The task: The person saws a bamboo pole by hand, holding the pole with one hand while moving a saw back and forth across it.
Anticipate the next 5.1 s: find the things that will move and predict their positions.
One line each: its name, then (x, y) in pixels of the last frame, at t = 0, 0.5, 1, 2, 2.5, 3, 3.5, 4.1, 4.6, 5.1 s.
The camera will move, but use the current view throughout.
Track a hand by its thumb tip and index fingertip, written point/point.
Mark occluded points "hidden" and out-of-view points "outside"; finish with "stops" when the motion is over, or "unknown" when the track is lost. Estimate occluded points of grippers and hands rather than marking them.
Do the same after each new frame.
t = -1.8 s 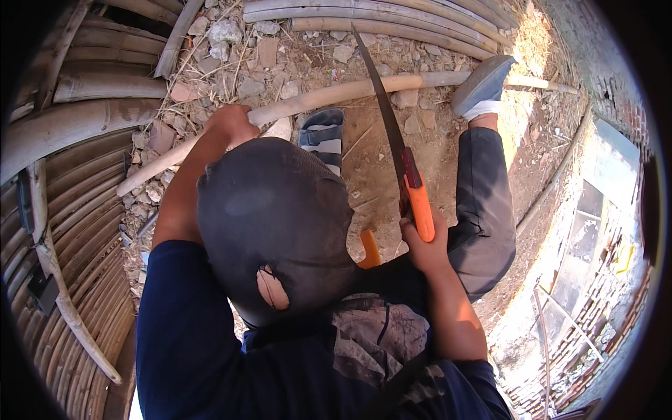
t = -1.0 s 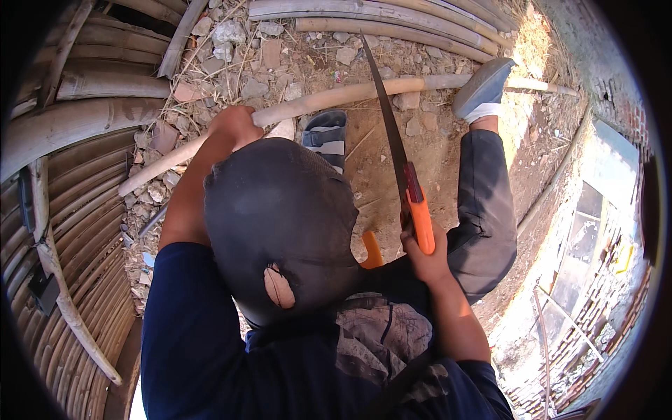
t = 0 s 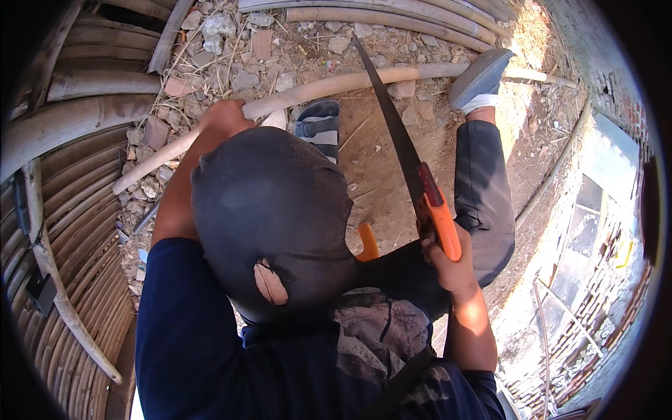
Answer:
hand saw with orange handle: (408, 156) (433, 183) (425, 184) (408, 155) (416, 173) (409, 146) (401, 145) (439, 189) (449, 190) (416, 168)
right hand: (434, 254)/(434, 251) (453, 270)/(453, 266) (442, 271)/(443, 265) (421, 242)/(424, 238) (428, 252)/(430, 251) (424, 234)/(422, 231) (412, 229)/(416, 227) (449, 284)/(451, 283) (450, 293)/(455, 290) (434, 258)/(437, 255)

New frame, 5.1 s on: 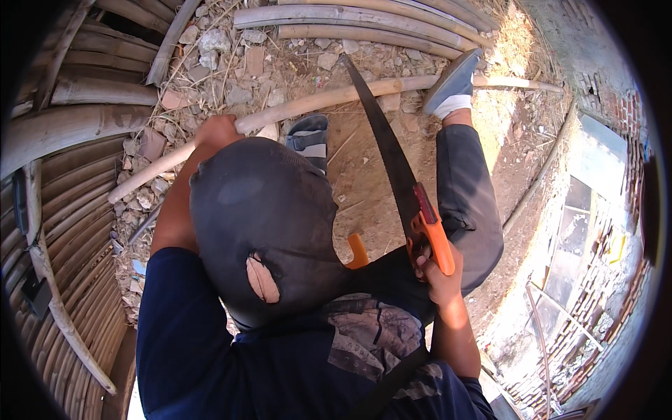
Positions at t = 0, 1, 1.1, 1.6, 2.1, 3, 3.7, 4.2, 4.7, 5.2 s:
hand saw with orange handle: (400, 174) (392, 162) (401, 172) (399, 152) (408, 170) (398, 167) (390, 161) (401, 183) (389, 161) (381, 143)
right hand: (421, 259)/(424, 256) (417, 246)/(421, 242) (424, 253)/(426, 249) (422, 228)/(427, 226) (423, 252)/(427, 243) (422, 251)/(420, 241) (413, 246)/(411, 237) (420, 257)/(412, 230) (396, 236)/(396, 227) (404, 232)/(394, 210)

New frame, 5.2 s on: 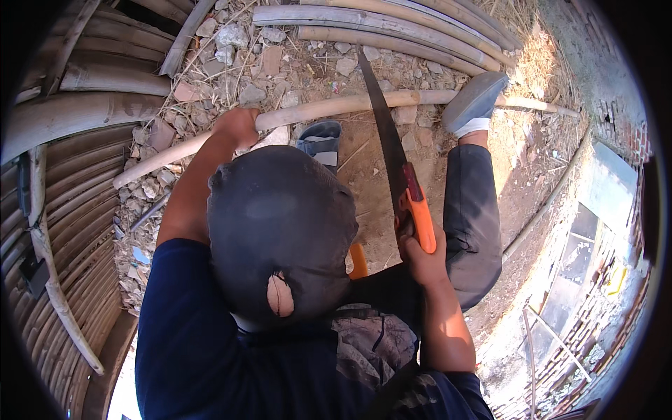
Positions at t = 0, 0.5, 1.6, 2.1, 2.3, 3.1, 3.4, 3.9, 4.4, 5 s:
hand saw with orange handle: (395, 156) (402, 181) (396, 162) (405, 194) (398, 163) (380, 193) (411, 184) (417, 196) (410, 201) (440, 198)
left hand: (249, 131)/(255, 122) (248, 131)/(255, 122) (249, 131)/(256, 122) (248, 133)/(254, 124) (252, 132)/(258, 122) (250, 130)/(257, 118) (252, 132)/(257, 120) (252, 132)/(255, 122) (250, 133)/(257, 121) (266, 136)/(257, 122)
right hand: (407, 250)/(401, 226) (413, 265)/(413, 260) (407, 250)/(404, 238) (411, 272)/(411, 267) (409, 251)/(409, 245) (398, 272)/(399, 266) (428, 276)/(431, 270) (429, 287)/(434, 279) (420, 291)/(422, 280) (441, 293)/(451, 286)

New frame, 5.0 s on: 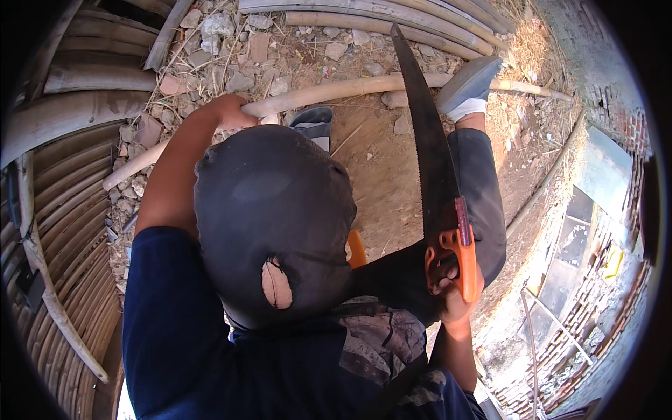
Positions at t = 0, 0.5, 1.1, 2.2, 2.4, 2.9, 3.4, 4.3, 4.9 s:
hand saw with orange handle: (438, 181) (423, 186) (416, 174) (406, 170) (408, 168) (396, 157) (403, 168) (393, 146) (411, 170)
right hand: (443, 278)/(452, 270) (432, 287)/(439, 279) (431, 270)/(435, 260) (430, 263)/(431, 253) (430, 257)/(431, 250) (414, 248)/(412, 235) (417, 254)/(417, 246) (410, 236)/(410, 228) (424, 259)/(426, 252)

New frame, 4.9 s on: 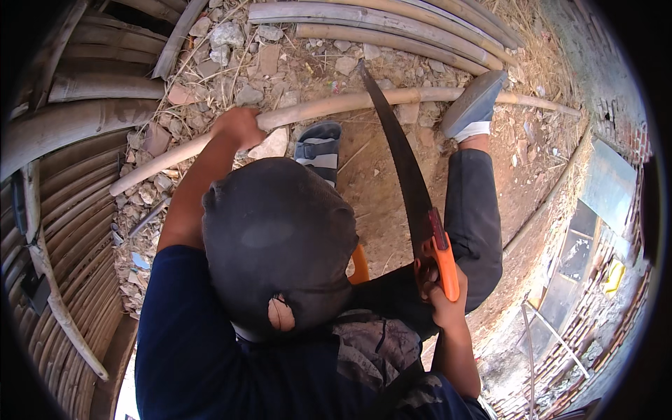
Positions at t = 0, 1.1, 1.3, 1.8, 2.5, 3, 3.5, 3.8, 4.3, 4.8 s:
hand saw with orange handle: (416, 194) (417, 203) (399, 174) (409, 194) (398, 163) (414, 199) (418, 200) (413, 211) (406, 194) (421, 195)
right hand: (424, 281)/(426, 274) (426, 286)/(424, 276) (412, 260)/(409, 248) (417, 273)/(418, 267) (411, 246)/(408, 234) (420, 278)/(420, 269) (432, 285)/(438, 275) (422, 289)/(430, 279) (418, 272)/(418, 258) (439, 284)/(441, 278)

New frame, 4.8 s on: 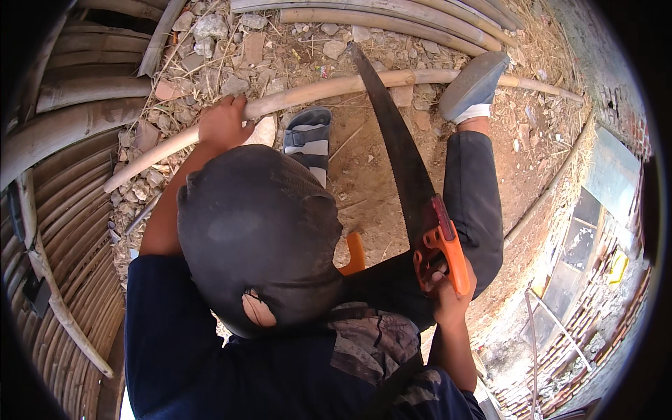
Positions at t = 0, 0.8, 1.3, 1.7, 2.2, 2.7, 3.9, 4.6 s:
hand saw with orange handle: (414, 181) (414, 193) (401, 173) (388, 169) (405, 174) (411, 188) (420, 192) (423, 208)
right hand: (435, 276)/(438, 268) (430, 286)/(435, 278) (424, 268)/(420, 252) (404, 250)/(404, 242) (431, 256)/(422, 247) (430, 267)/(424, 244) (436, 264)/(436, 259) (441, 267)/(439, 247)

